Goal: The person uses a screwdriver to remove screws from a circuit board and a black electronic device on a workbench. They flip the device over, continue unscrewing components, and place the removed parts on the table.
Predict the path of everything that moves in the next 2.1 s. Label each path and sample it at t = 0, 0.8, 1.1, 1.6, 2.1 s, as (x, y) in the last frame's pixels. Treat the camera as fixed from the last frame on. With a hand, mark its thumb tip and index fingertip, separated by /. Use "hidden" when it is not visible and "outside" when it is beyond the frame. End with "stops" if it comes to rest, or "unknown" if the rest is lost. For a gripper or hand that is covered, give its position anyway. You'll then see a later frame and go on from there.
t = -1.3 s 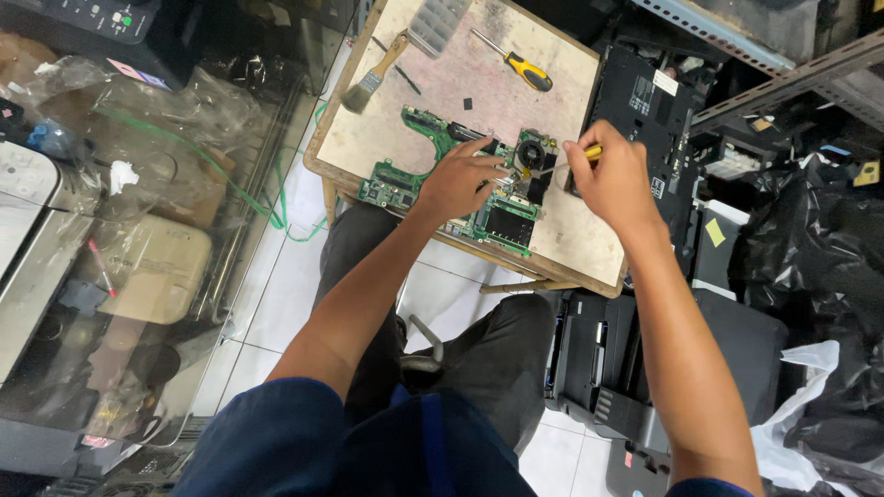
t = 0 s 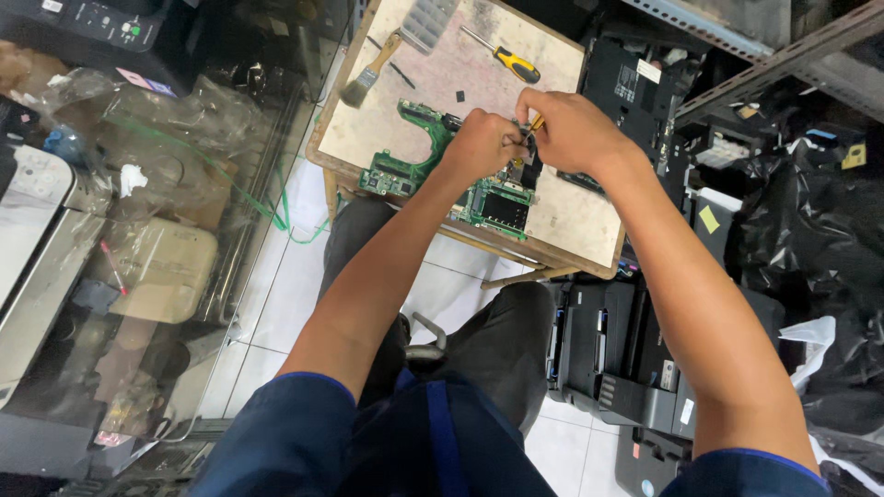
small yellow-handled screwdriver: (536, 124) (552, 116) (558, 113) (556, 109) (552, 118)
left hand: (540, 156)/(527, 157) (556, 162)/(551, 146) (548, 154)/(547, 144) (543, 159)/(542, 148) (544, 163)/(546, 154)
right hand: (549, 137)/(526, 132) (547, 137)/(543, 118) (539, 118)/(548, 119) (545, 115)/(550, 117) (546, 121)/(548, 129)

